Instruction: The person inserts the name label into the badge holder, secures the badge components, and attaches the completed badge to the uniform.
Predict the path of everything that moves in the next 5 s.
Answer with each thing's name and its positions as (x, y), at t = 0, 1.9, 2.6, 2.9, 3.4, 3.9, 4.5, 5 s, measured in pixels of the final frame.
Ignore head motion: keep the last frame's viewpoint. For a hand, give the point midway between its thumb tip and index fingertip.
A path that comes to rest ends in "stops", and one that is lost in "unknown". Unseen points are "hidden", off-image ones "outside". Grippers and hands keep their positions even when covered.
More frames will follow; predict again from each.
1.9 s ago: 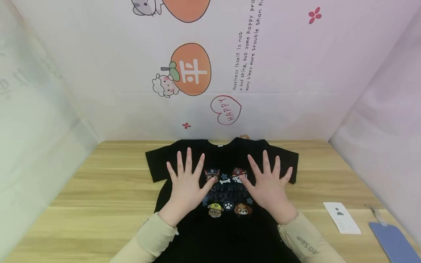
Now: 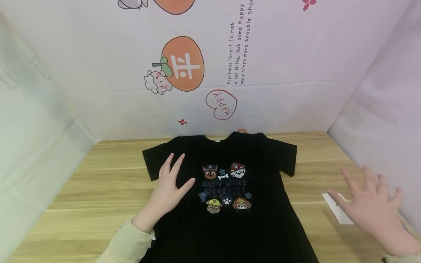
blue badge holder frame with clear window: hidden hidden (355, 199) (329, 188) (285, 170) (259, 165) (245, 164) (241, 168)
solid blue badge holder back plate: hidden hidden (355, 199) (329, 188) (285, 170) (259, 165) (245, 164) (241, 168)
metal badge clip with clear strap: hidden hidden (358, 174) (334, 165) (293, 148) (269, 145) (256, 145) (253, 148)
left hand: (193, 167) (230, 178) (227, 177) (226, 169) (226, 163) (238, 161) (241, 159) (237, 161)

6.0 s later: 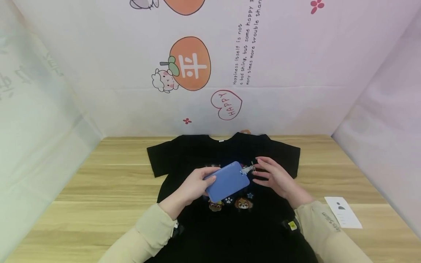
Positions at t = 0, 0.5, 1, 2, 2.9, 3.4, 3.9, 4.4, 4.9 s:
blue badge holder frame with clear window: (227, 182) (222, 185) (217, 183) (220, 175) (225, 177) (225, 174) (224, 165) stops
solid blue badge holder back plate: (227, 182) (222, 185) (217, 183) (220, 175) (225, 177) (225, 174) (224, 165) stops
metal badge clip with clear strap: (248, 169) (245, 175) (243, 179) (235, 169) (229, 169) (228, 171) (229, 172) (230, 177) (231, 179)
left hand: (222, 172) (219, 175) (214, 172) (218, 168) (228, 167) (230, 165) (231, 163) (231, 169) (231, 170)
right hand: (261, 158) (253, 169) (252, 177) (246, 169) (234, 170) (233, 175) stops

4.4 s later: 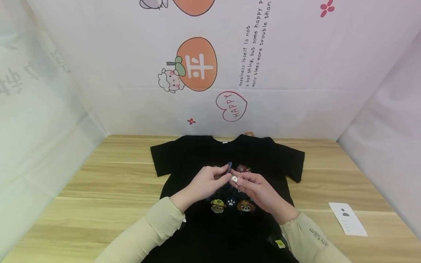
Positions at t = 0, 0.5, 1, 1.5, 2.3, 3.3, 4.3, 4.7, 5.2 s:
blue badge holder frame with clear window: (229, 169) (228, 168) (227, 169) (226, 172) (224, 168) (224, 177) (224, 182) (224, 179) (223, 177)
solid blue badge holder back plate: (229, 169) (228, 168) (227, 169) (226, 172) (224, 168) (224, 177) (224, 182) (224, 179) (223, 177)
metal badge clip with clear strap: (235, 179) (235, 181) (236, 177) (237, 175) (244, 170) (254, 175) (253, 179) (251, 175) (250, 173)
left hand: (235, 170) (235, 171) (232, 174) (235, 173) (228, 167) (216, 169) stops
right hand: (236, 179) (237, 179) (240, 178) (244, 176) (260, 176) (263, 177) (262, 177) (261, 172) (260, 168)

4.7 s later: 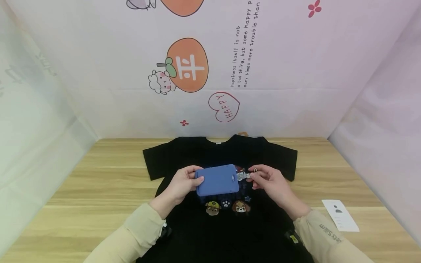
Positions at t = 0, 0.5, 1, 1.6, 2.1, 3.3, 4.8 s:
blue badge holder frame with clear window: (217, 180) (216, 178) (218, 179) (219, 180) (221, 179) (206, 172) (208, 173)
solid blue badge holder back plate: (217, 180) (216, 178) (218, 179) (219, 180) (221, 179) (206, 172) (208, 173)
metal badge clip with clear strap: (244, 176) (242, 174) (246, 173) (246, 174) (246, 173) (253, 188) (253, 192)
left hand: (209, 175) (208, 173) (209, 173) (211, 173) (212, 173) (198, 169) (199, 171)
right hand: (254, 173) (253, 169) (256, 167) (257, 168) (254, 168) (261, 177) (256, 184)

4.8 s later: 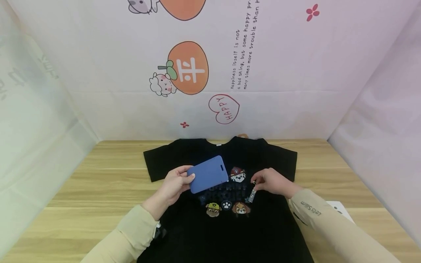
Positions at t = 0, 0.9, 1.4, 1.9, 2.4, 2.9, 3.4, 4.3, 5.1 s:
blue badge holder frame with clear window: (208, 175) (210, 176) (213, 177) (218, 177) (222, 180) (222, 182) stops
solid blue badge holder back plate: (208, 175) (210, 176) (213, 177) (218, 177) (222, 180) (223, 182) (226, 183) (230, 183) (231, 183)
left hand: (199, 172) (202, 173) (205, 173) (209, 174) (213, 175) (214, 176) stops
right hand: (256, 185) (257, 174) (257, 163) (250, 162) (241, 169) (241, 172) (244, 175) (248, 175) (249, 175)

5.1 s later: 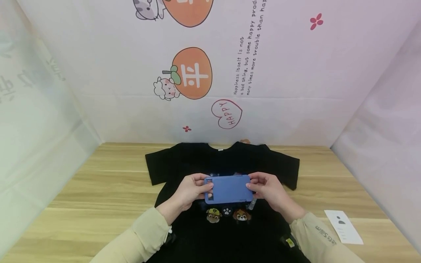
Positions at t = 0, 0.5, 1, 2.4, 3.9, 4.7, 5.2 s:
blue badge holder frame with clear window: (225, 189) (226, 190) (225, 190) (215, 183) (187, 169) (192, 169) (195, 170)
solid blue badge holder back plate: (233, 188) (235, 189) (238, 188) (251, 179) (221, 211) (217, 217) (216, 219)
left hand: (217, 183) (218, 183) (218, 182) (205, 176) (177, 166) (182, 167) (185, 168)
right hand: (251, 181) (254, 181) (256, 180) (269, 173) (229, 194) (225, 198) (227, 199)

